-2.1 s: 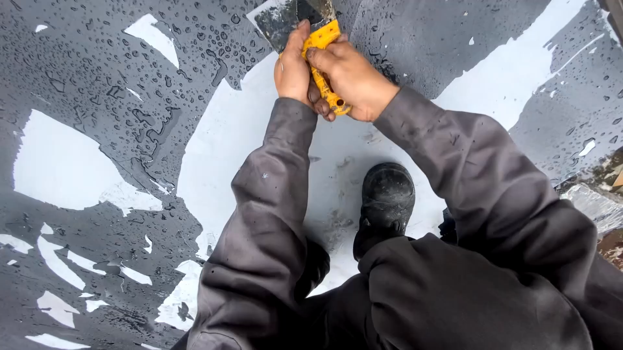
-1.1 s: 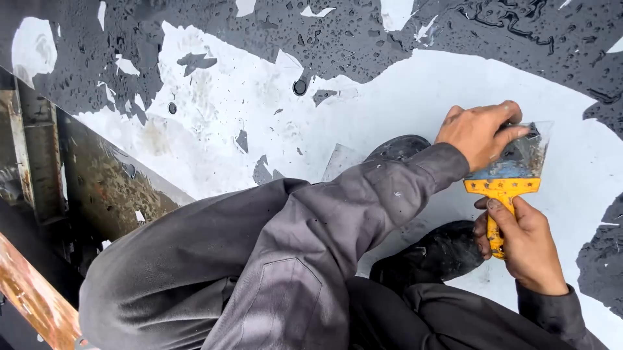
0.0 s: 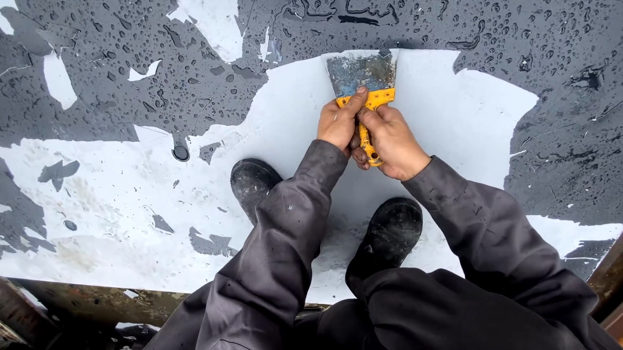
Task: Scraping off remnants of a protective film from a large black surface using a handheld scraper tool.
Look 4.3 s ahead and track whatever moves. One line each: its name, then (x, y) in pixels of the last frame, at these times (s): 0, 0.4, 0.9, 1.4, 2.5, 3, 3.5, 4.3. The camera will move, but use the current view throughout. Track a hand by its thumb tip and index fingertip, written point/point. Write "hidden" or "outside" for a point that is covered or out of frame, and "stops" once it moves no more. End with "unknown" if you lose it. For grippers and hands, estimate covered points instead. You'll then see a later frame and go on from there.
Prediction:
yellow-handled metal scraper: (366, 98) (374, 88) (374, 57) (397, 92) hidden hidden hidden (471, 74)
piece of black protective film: (365, 34) (365, 34) (383, 11) (386, 12) hidden hidden hidden hidden
left hand: (360, 87)/(366, 112) (386, 93)/(386, 107) (363, 63)/(355, 88) (358, 26)/(352, 46) unknown
right hand: (364, 109)/(358, 120) (378, 92)/(370, 103) (371, 65)/(361, 81) (400, 99)/(384, 113) unknown

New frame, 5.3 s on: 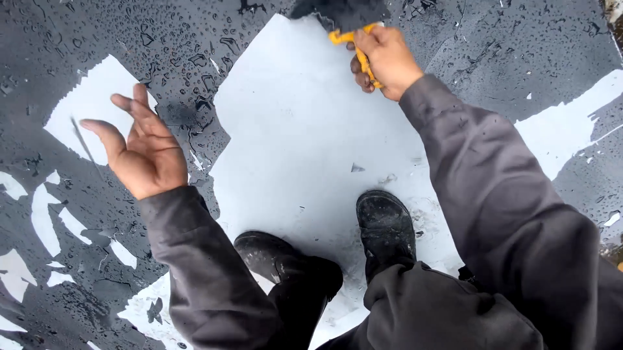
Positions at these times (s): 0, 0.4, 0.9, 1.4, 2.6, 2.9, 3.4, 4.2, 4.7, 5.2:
yellow-handled metal scraper: (354, 36) (324, 25) (393, 140) (415, 18) (399, 129) (423, 70) (473, 9) (404, 141) (456, 58) (452, 69)
left hand: (94, 122)/(129, 101) (233, 158)/(249, 148) (388, 147)/(393, 149) (406, 6)/(406, 24) (395, 121)/(396, 145) (425, 59)/(424, 81) outside/(446, 23) (401, 130)/(398, 144) (451, 44)/(443, 61) outside
right hand: (359, 30)/(358, 47) outside/(317, 26) (398, 148)/(386, 153) (419, 5)/(411, 19) (398, 138)/(385, 142) (431, 76)/(416, 84) (481, 10)/(462, 18) (412, 149)/(400, 156) (464, 65)/(448, 73) unknown

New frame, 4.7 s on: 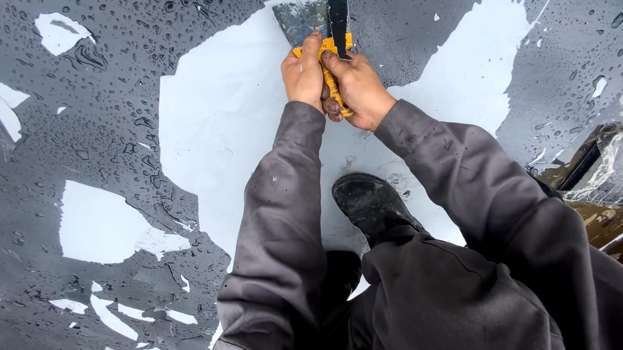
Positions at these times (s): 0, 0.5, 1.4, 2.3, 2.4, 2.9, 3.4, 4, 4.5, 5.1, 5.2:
yellow-handled metal scraper: (322, 47) (326, 59) (331, 79) (342, 146) (348, 119) (342, 144) (358, 151) (353, 156) (357, 144) (345, 148) (351, 132)
left hand: (313, 34)/(318, 51) outside (329, 75)/(343, 84) (345, 127)/(357, 136) (351, 106)/(359, 115) (344, 136)/(360, 143) (357, 140)/(374, 146) (356, 136)/(372, 139) (357, 130)/(372, 137) (345, 133)/(360, 137) (351, 121)/(361, 126)

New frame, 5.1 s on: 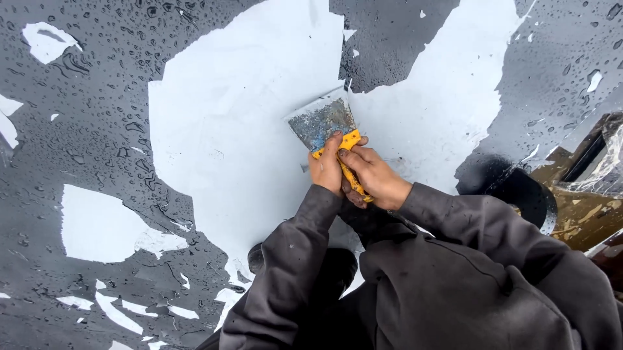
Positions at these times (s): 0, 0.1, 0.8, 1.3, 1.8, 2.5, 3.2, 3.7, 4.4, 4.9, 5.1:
yellow-handled metal scraper: (336, 145) (342, 128) (352, 146) (354, 116) (352, 117) (353, 117) (342, 121) (357, 95) (361, 126) (362, 133) (365, 126)
left hand: (336, 129)/(352, 133) (341, 116)/(352, 121) (350, 130)/(364, 129) (352, 108)/(367, 114) (353, 98)/(366, 100) (351, 106)/(367, 111) (343, 105)/(362, 105) (359, 80)/(367, 84) (359, 112)/(374, 113) (363, 114)/(378, 112) (359, 114)/(373, 112)
right hand: (345, 146)/(341, 162) (351, 134)/(345, 148) (363, 146)/(354, 155) (364, 126)/(357, 140) (365, 118)/(356, 128) (365, 124)/(359, 136) (356, 124)/(351, 134) (373, 103)/(366, 114) (373, 125)/(365, 135) (378, 131)/(369, 140) (379, 128)/(369, 136)

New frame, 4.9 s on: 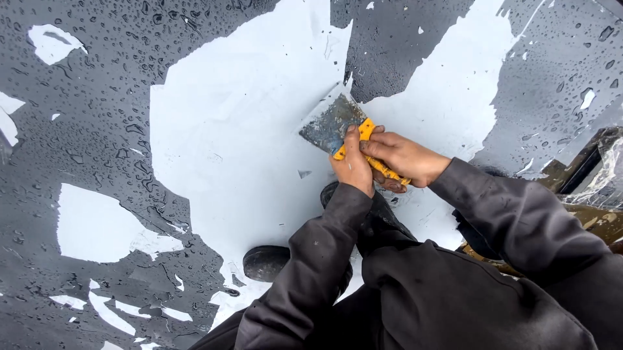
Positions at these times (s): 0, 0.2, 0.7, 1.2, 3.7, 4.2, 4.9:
yellow-handled metal scraper: (353, 139) (357, 133) (355, 134) (348, 130) hidden hidden (419, 67)
left hand: (354, 121)/(369, 119) (351, 120)/(364, 118) (354, 113)/(362, 118) (345, 126)/(359, 126) outside (190, 283)/(206, 277) (289, 178)/(302, 186)

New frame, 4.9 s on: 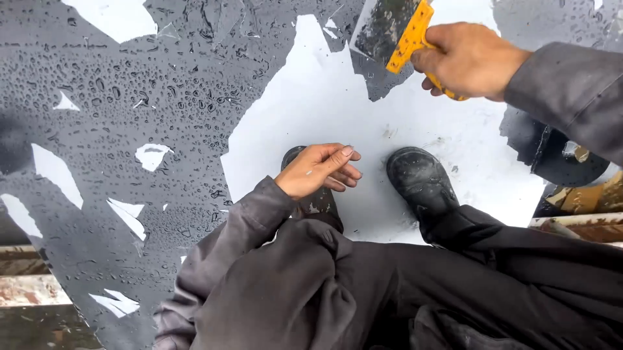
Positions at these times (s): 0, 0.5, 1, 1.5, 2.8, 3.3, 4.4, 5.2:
yellow-handled metal scraper: (410, 37) (323, 129) (340, 109) (339, 117) (336, 113) (391, 27) (339, 125) (338, 113)
left hand: (344, 151)/(356, 161) (321, 122)/(339, 135) (346, 94)/(360, 106) (340, 107)/(354, 115) (340, 106)/(347, 110) (397, 18)/(407, 34) (347, 112)/(356, 119) (340, 103)/(360, 119)
right hand: (415, 52)/(416, 60) (327, 138)/(317, 148) (349, 110)/(338, 123) (348, 123)/(340, 138) (343, 121)/(333, 134) (400, 32)/(384, 54) (349, 129)/(336, 138) (342, 123)/(333, 135)

